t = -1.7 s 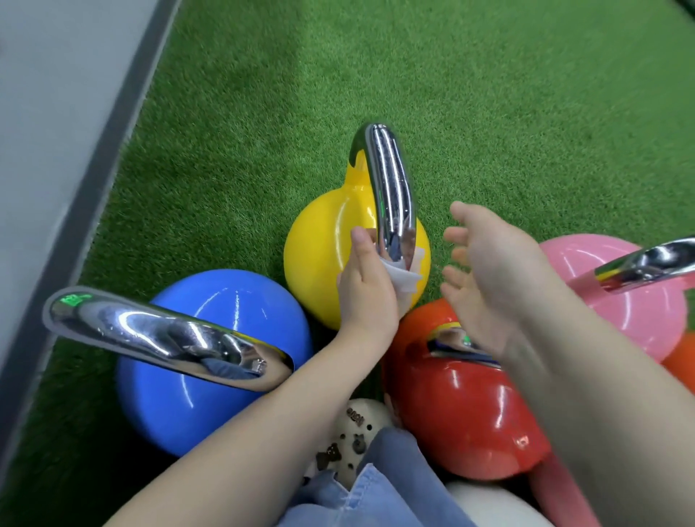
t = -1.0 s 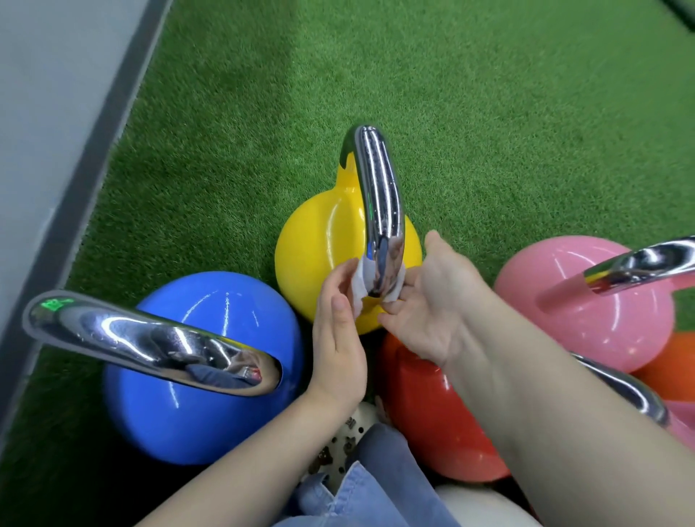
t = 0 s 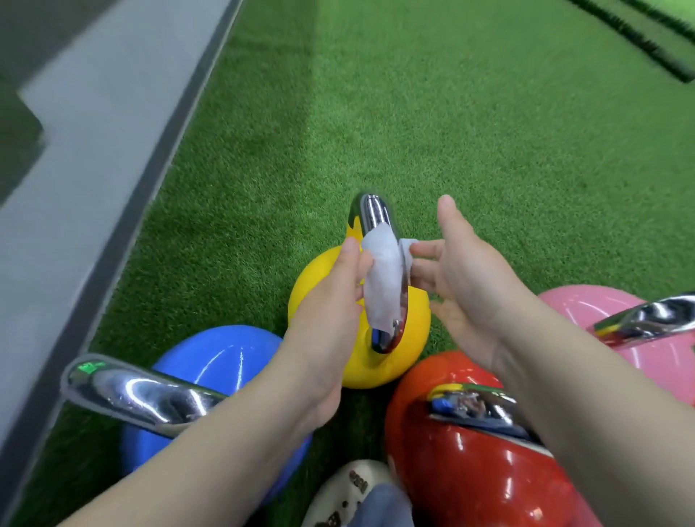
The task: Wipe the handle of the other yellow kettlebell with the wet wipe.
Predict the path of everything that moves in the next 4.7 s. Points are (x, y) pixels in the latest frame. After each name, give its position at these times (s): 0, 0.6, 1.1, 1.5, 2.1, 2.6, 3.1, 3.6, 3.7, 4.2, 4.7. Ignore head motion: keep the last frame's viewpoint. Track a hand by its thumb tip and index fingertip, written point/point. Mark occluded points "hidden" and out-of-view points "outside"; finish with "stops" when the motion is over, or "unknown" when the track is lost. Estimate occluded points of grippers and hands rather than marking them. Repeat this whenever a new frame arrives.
white wet wipe: (383, 274) (379, 217) (375, 219) (360, 212) (352, 231) (350, 233) (344, 233) (354, 262) (353, 260) (337, 238) (390, 205)
left hand: (354, 242)/(385, 251) (364, 169)/(376, 194) (353, 232)/(376, 200) (363, 215)/(377, 187) (358, 243)/(351, 249) (340, 242)/(332, 246) (337, 244)/(355, 224) (363, 237)/(356, 250) (361, 238)/(357, 243) (354, 211)/(354, 234) (394, 173)/(390, 211)
right hand: (435, 200)/(386, 248) (423, 174)/(391, 192) (427, 180)/(408, 184) (404, 167)/(383, 175) (392, 196)/(374, 217) (397, 201)/(377, 221) (430, 209)/(410, 223) (447, 212)/(427, 226) (444, 214)/(424, 228) (425, 207)/(411, 221) (425, 159)/(399, 189)

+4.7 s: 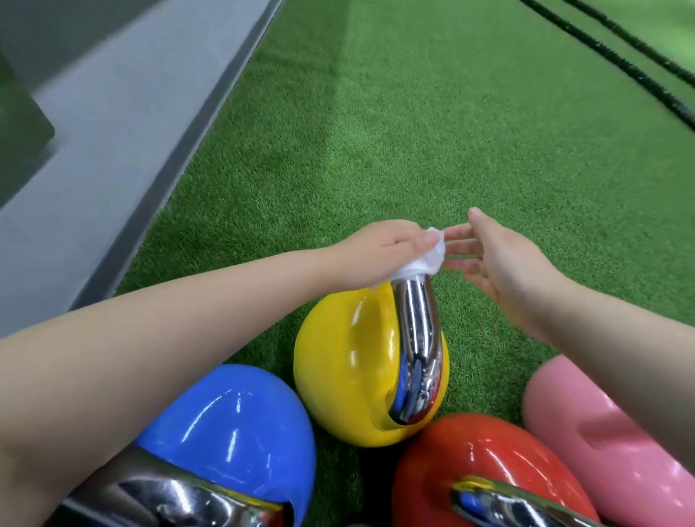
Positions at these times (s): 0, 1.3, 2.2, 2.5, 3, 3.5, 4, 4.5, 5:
white wet wipe: (425, 256) (402, 279) (424, 382) (425, 348) (406, 243) (388, 254) (376, 248) (384, 239) (386, 231)
left hand: (431, 222)/(423, 263) (432, 292)/(448, 254) (404, 394)/(466, 363) (401, 393)/(470, 335) (390, 271)/(408, 227) (390, 230)/(379, 260) (374, 261)/(370, 279) (375, 248)/(381, 275) (376, 218)/(392, 231)
right hand: (466, 210)/(434, 238) (419, 264)/(415, 318) (400, 371)/(412, 364) (391, 346)/(409, 340) (384, 237)/(427, 227) (394, 230)/(375, 237) (378, 248)/(371, 268) (397, 249)/(386, 265) (388, 233)/(374, 247)

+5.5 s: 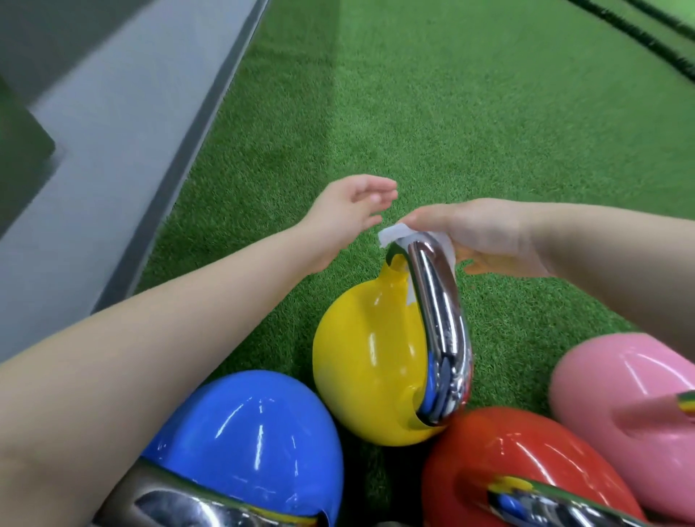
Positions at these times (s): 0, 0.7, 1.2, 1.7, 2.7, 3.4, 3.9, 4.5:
white wet wipe: (413, 236) (403, 238) (401, 234) (432, 264) (428, 268) (413, 252) (437, 323) (429, 294)
left hand: (379, 199)/(399, 191) (397, 238)/(404, 265) (421, 268)/(425, 251) (435, 256)/(444, 247) (427, 300)/(439, 276) (347, 277)/(350, 277) (371, 308)/(376, 305) (381, 328)/(384, 321)
right hand: (393, 222)/(388, 239) (422, 212)/(396, 249) (455, 206)/(423, 248) (447, 233)/(420, 232) (430, 278)/(406, 242) (403, 257)/(429, 251) (417, 339)/(445, 327) (394, 291)/(401, 305)

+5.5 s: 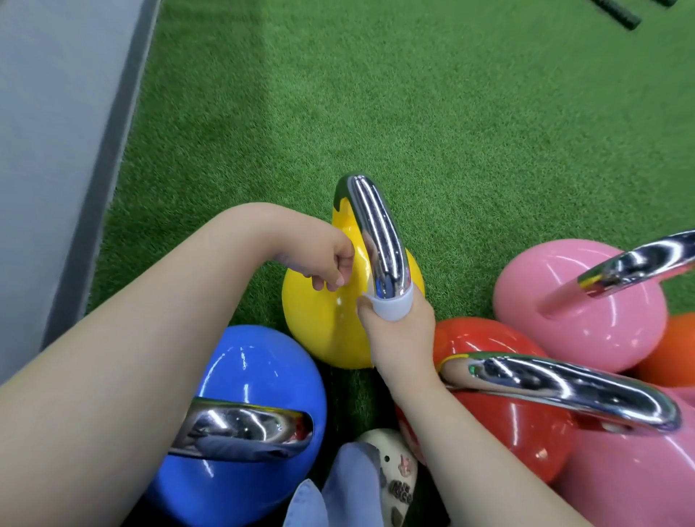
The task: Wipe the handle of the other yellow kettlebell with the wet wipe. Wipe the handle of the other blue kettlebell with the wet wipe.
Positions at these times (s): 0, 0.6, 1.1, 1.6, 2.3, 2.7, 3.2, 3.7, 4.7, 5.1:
white wet wipe: (391, 305) (398, 348) (461, 344) (163, 394) (144, 415) (220, 457) (203, 455) (136, 410) (156, 396) (235, 424)
left hand: (341, 280)/(344, 283) (339, 281)/(343, 282) (325, 251)/(340, 278) (51, 310)/(25, 362) (121, 328)/(96, 263) (225, 402)/(236, 399) (169, 366)/(172, 396) (66, 381)/(141, 375) (81, 381)/(149, 379) (191, 375)/(201, 405)
right hand: (348, 295)/(372, 294) (377, 340)/(375, 324) (442, 293)/(401, 311) (133, 349)/(122, 314) (186, 450)/(174, 463) (235, 452)/(227, 502) (181, 405)/(171, 377) (83, 410)/(138, 381) (123, 423)/(159, 386) (223, 424)/(236, 383)

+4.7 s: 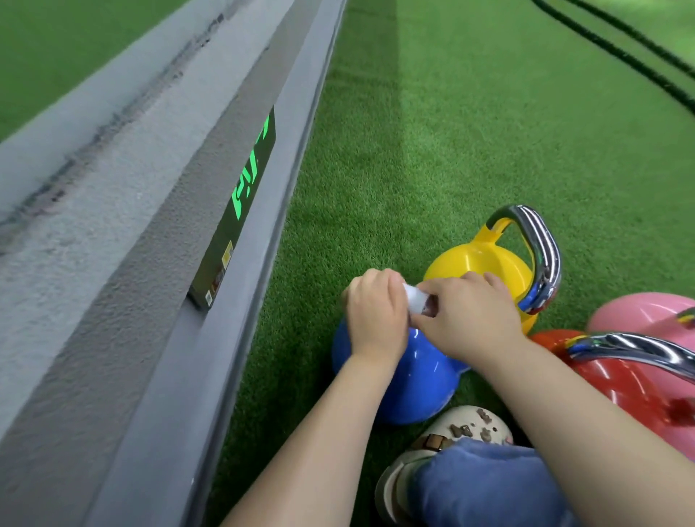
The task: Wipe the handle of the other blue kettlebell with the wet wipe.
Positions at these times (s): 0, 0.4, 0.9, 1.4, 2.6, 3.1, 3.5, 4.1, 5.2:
white wet wipe: (415, 299) (464, 322) (405, 306) (355, 311) (353, 307) (354, 312) (355, 312) (378, 290) (391, 288)
left hand: (392, 276)/(397, 294) (446, 289)/(438, 311) (383, 275)/(388, 296) (340, 296)/(364, 305) (363, 306)/(363, 302) (378, 314)/(342, 308) (373, 316)/(375, 301) (383, 288)/(383, 289) (389, 341)/(395, 296)
right hand: (408, 304)/(417, 294) (452, 323)/(451, 307) (418, 310)/(423, 296) (376, 344)/(360, 338) (414, 375)/(414, 322) (399, 388)/(398, 331) (396, 388)/(398, 330) (431, 331)/(412, 337) (403, 321)/(404, 287)

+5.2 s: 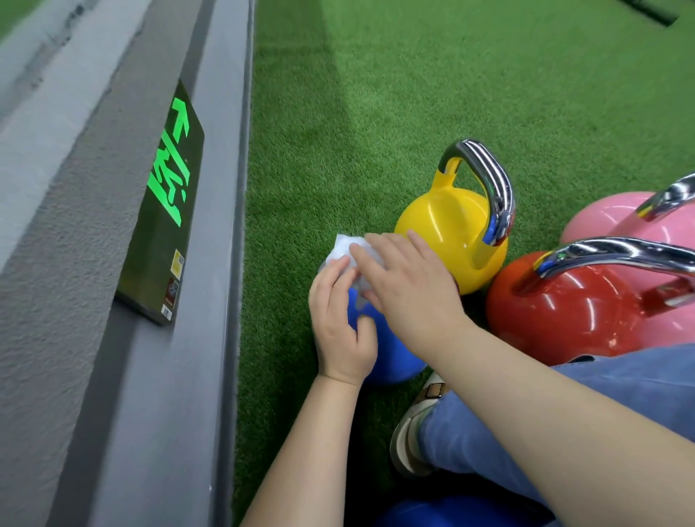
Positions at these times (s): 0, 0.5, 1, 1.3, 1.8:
white wet wipe: (347, 254) (357, 258) (431, 275) (381, 267) (446, 284)
left hand: (357, 306)/(353, 261) (355, 290)/(370, 265) (382, 329)/(388, 308) stops
right hand: (368, 283)/(362, 250) (386, 266)/(383, 266) (419, 285)/(430, 277) (397, 280)/(398, 258) (420, 288)/(428, 279)

